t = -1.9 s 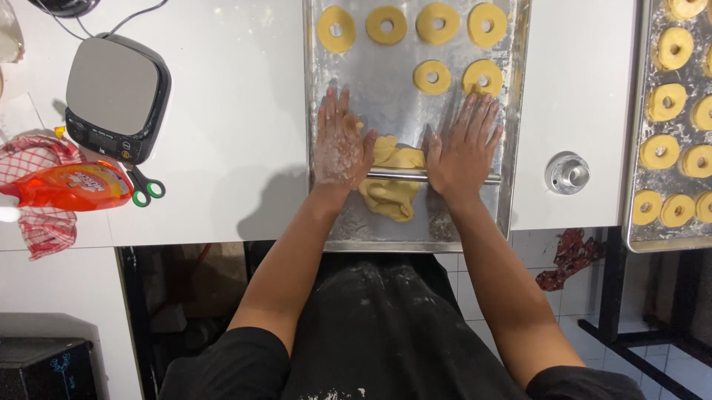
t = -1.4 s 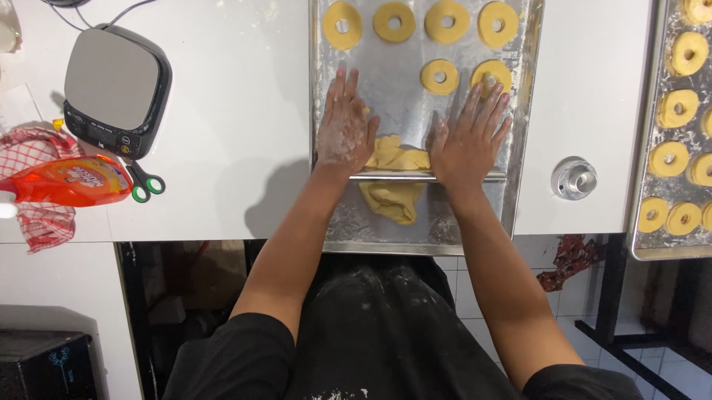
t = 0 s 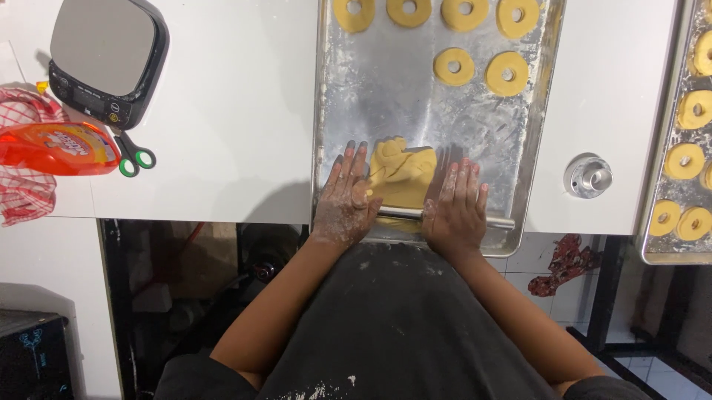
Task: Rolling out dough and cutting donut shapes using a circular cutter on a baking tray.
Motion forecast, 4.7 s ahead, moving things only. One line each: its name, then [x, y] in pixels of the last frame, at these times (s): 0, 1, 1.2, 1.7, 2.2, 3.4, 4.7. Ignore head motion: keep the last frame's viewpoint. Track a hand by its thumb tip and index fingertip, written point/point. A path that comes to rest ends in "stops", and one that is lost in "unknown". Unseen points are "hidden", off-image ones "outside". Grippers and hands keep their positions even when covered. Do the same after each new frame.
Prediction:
steel rolling pin: [421, 214] [416, 207] [418, 204] [403, 207] [405, 212] [408, 206] [411, 210]
large piece of yellow dough: [400, 183] [402, 181] [404, 177] [400, 192] [398, 191] [386, 192] [398, 179]
left hand: [387, 195]/[367, 183] [385, 172]/[360, 159] [381, 173]/[358, 163] [365, 179]/[353, 180] [360, 187]/[353, 186] [390, 159]/[373, 138] [400, 196]/[371, 174]
right hand: [433, 201]/[457, 166] [441, 179]/[465, 143] [436, 186]/[466, 154] [448, 200]/[459, 210] [451, 206]/[458, 214] [407, 154]/[450, 128] [419, 191]/[455, 156]

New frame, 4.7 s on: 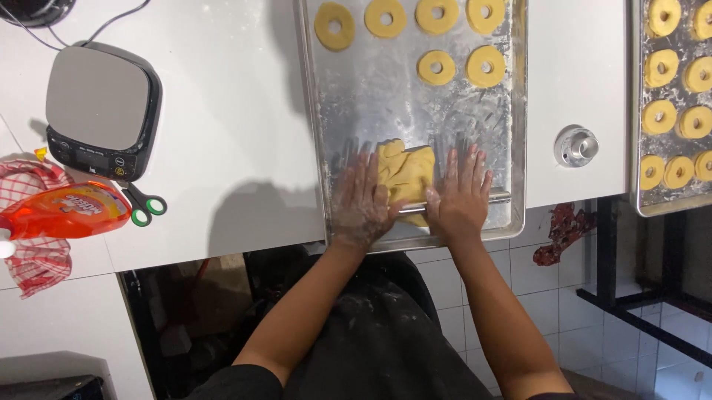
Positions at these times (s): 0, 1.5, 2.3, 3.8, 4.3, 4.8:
steel rolling pin: [423, 207] [416, 133] [421, 115] [421, 186] [420, 204] [420, 224]
large piece of yellow dough: [405, 180] [388, 150] [398, 142] [401, 156] [404, 162] [405, 169]
left hand: [412, 196]/[381, 180] [388, 94]/[365, 73] [390, 72]/[366, 40] [390, 182]/[365, 162] [392, 165]/[373, 158] [394, 216]/[371, 207]
right hand: [425, 188]/[453, 149] [405, 78]/[443, 44] [430, 69]/[462, 34] [446, 174]/[468, 142] [440, 170]/[470, 130] [434, 217]/[456, 179]

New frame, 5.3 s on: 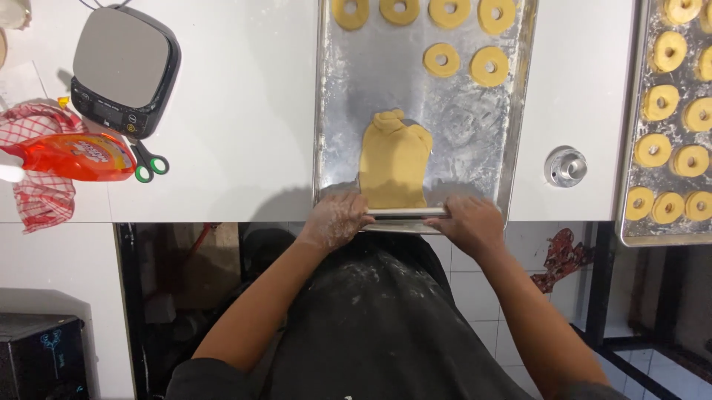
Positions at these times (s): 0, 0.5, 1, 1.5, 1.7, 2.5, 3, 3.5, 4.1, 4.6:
steel rolling pin: [405, 212] [410, 157] [407, 190] [405, 201] [402, 214] [400, 217] [480, 150] [561, 139] [552, 137] [552, 137]
round metal donut cutter: [565, 167] [565, 167] [565, 167] [565, 167] [565, 167] [565, 167] [565, 167] [565, 167] [593, 159] [421, 189]
small dough scrap: [365, 198] [366, 194] [366, 189] [361, 167] [359, 158] [351, 125] [328, 134] stops
left hand: [375, 215]/[360, 198] [379, 112]/[363, 102] [378, 186]/[363, 171] [375, 161]/[359, 145] [374, 183]/[362, 177] [355, 131]/[353, 124] [373, 169]/[371, 144] [408, 226]/[421, 197] [400, 241]/[417, 208] [323, 221]/[316, 201]
right hand: [428, 219]/[449, 207] [439, 108]/[464, 85] [427, 197]/[450, 165] [431, 158]/[461, 129] [424, 191]/[451, 158] [427, 229]/[447, 220] [507, 191]/[514, 197] [543, 188]/[557, 182] [592, 158]/[614, 156] [429, 183]/[438, 176]

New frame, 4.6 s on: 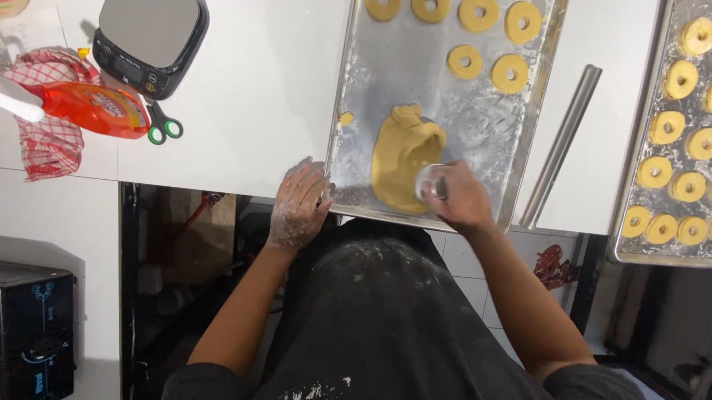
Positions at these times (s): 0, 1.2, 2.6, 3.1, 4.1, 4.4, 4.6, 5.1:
round metal donut cutter: [432, 183] [404, 193] [454, 177] [481, 165] stops
left hand: [334, 202]/[329, 182] [327, 199]/[322, 181] [360, 185]/[359, 173] [401, 190]/[399, 180] [400, 191]/[402, 182] [399, 192]/[399, 185] [404, 197]/[402, 192] [411, 189]/[409, 177]
right hand: [441, 177]/[451, 171] [399, 192]/[404, 188] [455, 177]/[461, 175] [430, 190]/[426, 179] [419, 192]/[419, 188] [421, 199]/[422, 194] [423, 199]/[421, 195] [424, 194]/[426, 182]

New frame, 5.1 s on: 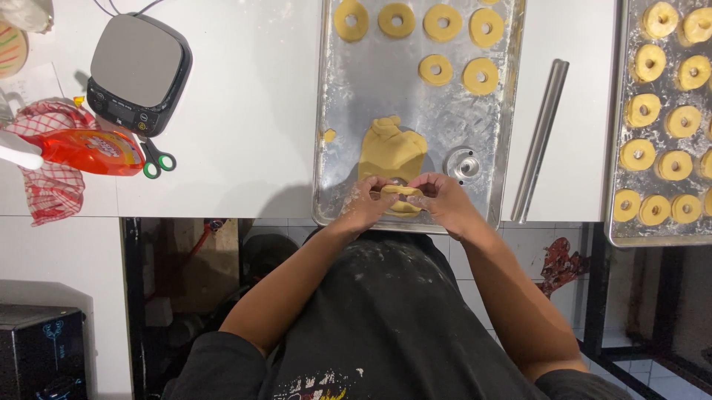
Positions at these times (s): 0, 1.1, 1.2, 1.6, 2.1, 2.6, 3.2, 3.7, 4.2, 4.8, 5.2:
large piece of yellow dough: [392, 160] [392, 160] [392, 160] [392, 160] [392, 160] [394, 161] [397, 164] [472, 179] [465, 184] [449, 173] [405, 172]
yellow dough ring: [400, 191] [399, 88] [395, 64] [395, 60] [402, 53] [405, 64] stops
small dough scrap: [328, 134] [328, 134] [328, 134] [328, 134] [328, 134] [328, 134] [328, 134] [328, 134] [354, 149] [387, 168] hidden
left hand: [396, 195]/[393, 183] [394, 89]/[390, 66] [384, 76]/[378, 45] [379, 70]/[380, 52] [379, 73]/[380, 51] [385, 154]/[359, 125] [398, 154]/[394, 140] [391, 196]/[398, 179] [330, 160]/[342, 144] [379, 175]/[381, 149] [377, 172]/[372, 161]
right hand: [406, 198]/[408, 185] [410, 92]/[414, 77] [416, 82]/[423, 57] [397, 89]/[409, 70] [416, 90]/[423, 61] [417, 160]/[432, 144] [406, 167]/[417, 151] [491, 189]/[511, 174] [486, 188]/[508, 177] [466, 177]/[489, 168] [425, 196]/[437, 180]

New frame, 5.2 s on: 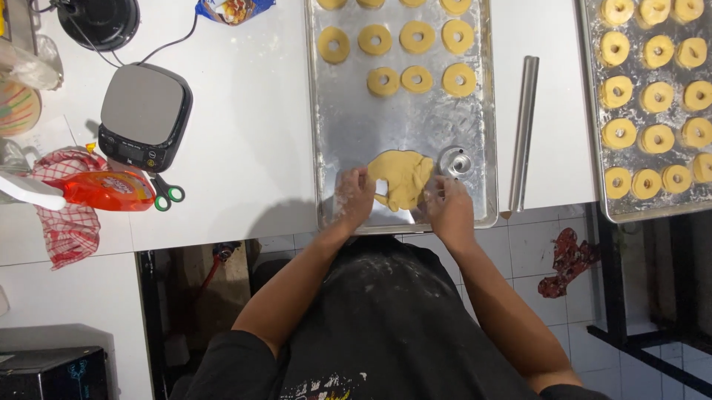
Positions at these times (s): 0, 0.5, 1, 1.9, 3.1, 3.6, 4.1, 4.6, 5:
steel rolling pin: [524, 134] [524, 134] [529, 119] [575, 76] [338, 130] [367, 111] [535, 63] [446, 70] [402, 115]
large piece of yellow dough: [400, 179] [401, 177] [398, 174] [395, 183] [395, 183] [324, 117] [339, 125] [349, 94] [341, 93]
round metal donut cutter: [455, 163] [455, 163] [455, 163] [536, 147] [546, 175] stops
left hand: [374, 181]/[368, 172] [417, 197]/[405, 159] [437, 185]/[442, 153] [339, 228]/[329, 236] [290, 120]/[283, 117] [306, 116]/[287, 101] [337, 116]/[329, 107] [339, 81]/[329, 80] [288, 57]/[263, 36]
right hand: [422, 197]/[432, 181] [500, 177]/[521, 165] [508, 175]/[519, 173] [540, 147]/[555, 147] [360, 135]/[375, 126] [402, 118]/[422, 108] [510, 115]/[521, 135] [444, 118]/[455, 131] [392, 167]/[410, 180]

